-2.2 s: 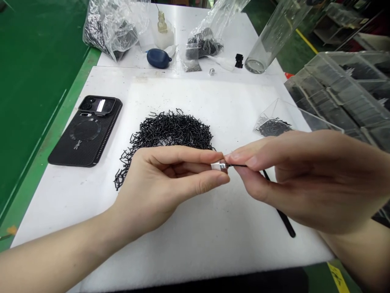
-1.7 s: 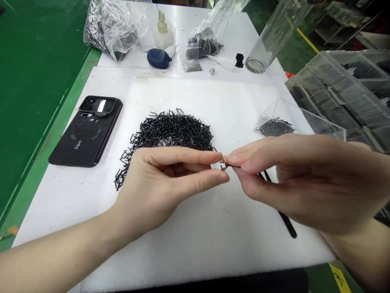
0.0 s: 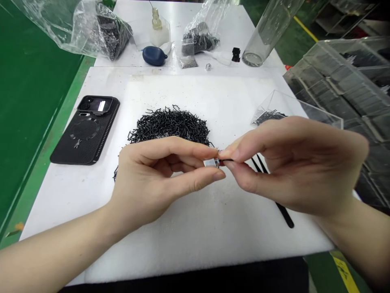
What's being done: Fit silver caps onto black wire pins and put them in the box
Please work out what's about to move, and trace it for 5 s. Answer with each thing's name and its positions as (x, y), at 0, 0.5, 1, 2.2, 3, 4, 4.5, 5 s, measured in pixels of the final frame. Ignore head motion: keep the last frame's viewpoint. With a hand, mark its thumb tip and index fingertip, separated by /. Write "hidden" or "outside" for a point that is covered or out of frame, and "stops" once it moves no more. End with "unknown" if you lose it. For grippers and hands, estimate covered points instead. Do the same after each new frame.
small silver metal block: (211, 164) (209, 159) (216, 203) (213, 186) stops
black tweezers: (279, 206) (279, 206) (279, 206) hidden (282, 118) (269, 132) (271, 128) (266, 132)
black wire pin: (227, 160) (237, 148) (302, 105) hidden hidden hidden hidden hidden
left hand: (245, 184)/(225, 161) (223, 171)/(218, 152) (218, 197)/(225, 208) (208, 186)/(219, 189) (205, 184)/(213, 185) (208, 185)/(213, 188) (207, 183)/(213, 187) (206, 181)/(211, 188)
right hand: (228, 158)/(233, 167) (229, 152)/(242, 150) (303, 110)/(303, 111) (273, 99)/(269, 116) (232, 152)/(237, 147) (233, 153)/(234, 147) (232, 153)/(235, 146) (230, 152)/(232, 145)

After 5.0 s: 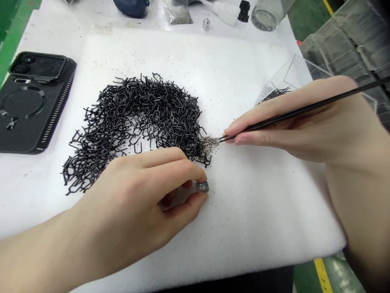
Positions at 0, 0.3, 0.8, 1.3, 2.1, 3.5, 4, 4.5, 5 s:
black tweezers: (305, 110) (308, 107) (303, 113) (300, 111) (299, 116) (266, 148) stops
right hand: (227, 144)/(230, 134) (227, 144)/(229, 134) (226, 148)/(228, 137) (226, 147)/(228, 136) (226, 149)/(227, 138) (214, 181)/(217, 185) (217, 181)/(220, 181) (217, 184)/(217, 185) (217, 180)/(216, 187)

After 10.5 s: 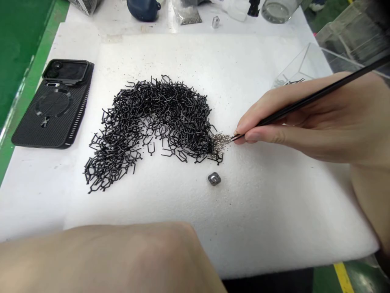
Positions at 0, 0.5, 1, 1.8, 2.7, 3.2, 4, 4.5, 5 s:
black tweezers: (311, 99) hidden (290, 151) (281, 156) (282, 155) (281, 155) (282, 154) (300, 150) (299, 177)
right hand: (237, 142)/(239, 138) (244, 147)/(252, 144) (233, 182)/(229, 186) (234, 181)/(227, 180) (240, 183)/(230, 185) (236, 182)/(229, 187) (233, 183)/(226, 187) (250, 167)/(245, 167) (315, 168)/(296, 172)

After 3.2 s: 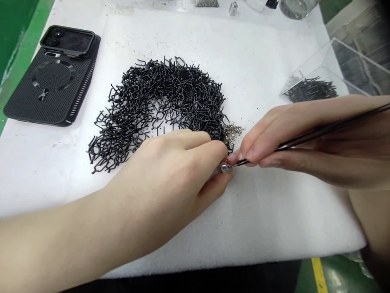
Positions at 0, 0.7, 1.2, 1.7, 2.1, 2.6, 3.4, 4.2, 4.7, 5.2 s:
small silver metal block: (225, 168) (225, 169) (225, 168) (224, 166) (227, 167) (224, 166) (219, 165) (227, 175) (224, 170) (226, 131)
black tweezers: (313, 135) (314, 134) (341, 124) (309, 166) (306, 195) stops
left hand: (218, 165)/(211, 171) (214, 169)/(207, 178) (214, 163)/(212, 172) (220, 172)/(214, 163) (223, 176)/(216, 164) (222, 177)/(214, 165) (210, 168)/(210, 166) (220, 179)/(219, 178) (217, 173)/(224, 174) (224, 150)/(256, 125)
right hand: (251, 168)/(248, 171) (248, 169)/(245, 170) (271, 152)/(269, 149) (326, 160)/(305, 164) (279, 132)/(249, 134) (173, 106)/(173, 115) (172, 87)/(174, 93) (253, 72)/(246, 71) (258, 98)/(267, 86) unknown

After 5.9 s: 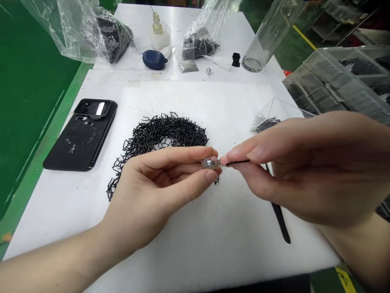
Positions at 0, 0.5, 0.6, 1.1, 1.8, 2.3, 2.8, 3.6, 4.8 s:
small silver metal block: (211, 164) (211, 166) (211, 166) (210, 165) (211, 172) (212, 175) (213, 175) hidden (221, 208)
black wire pin: (238, 163) (231, 166) (231, 166) (229, 166) (230, 173) (231, 174) (234, 173) (252, 141) (254, 155)
left hand: (223, 173)/(217, 152) (236, 179)/(216, 154) (237, 178)/(216, 155) (236, 178)/(216, 157) (242, 189)/(213, 170) (244, 192)/(214, 173) (242, 194)/(215, 168) (218, 204)/(224, 212) (206, 195)/(269, 166)
right hand: (230, 159)/(240, 164) (237, 155)/(222, 156) (237, 154)/(222, 154) (242, 157)/(223, 157) (229, 166)/(233, 177) (229, 167)/(231, 189) (234, 164)/(234, 190) (235, 149)/(267, 131) (234, 164)/(261, 149)

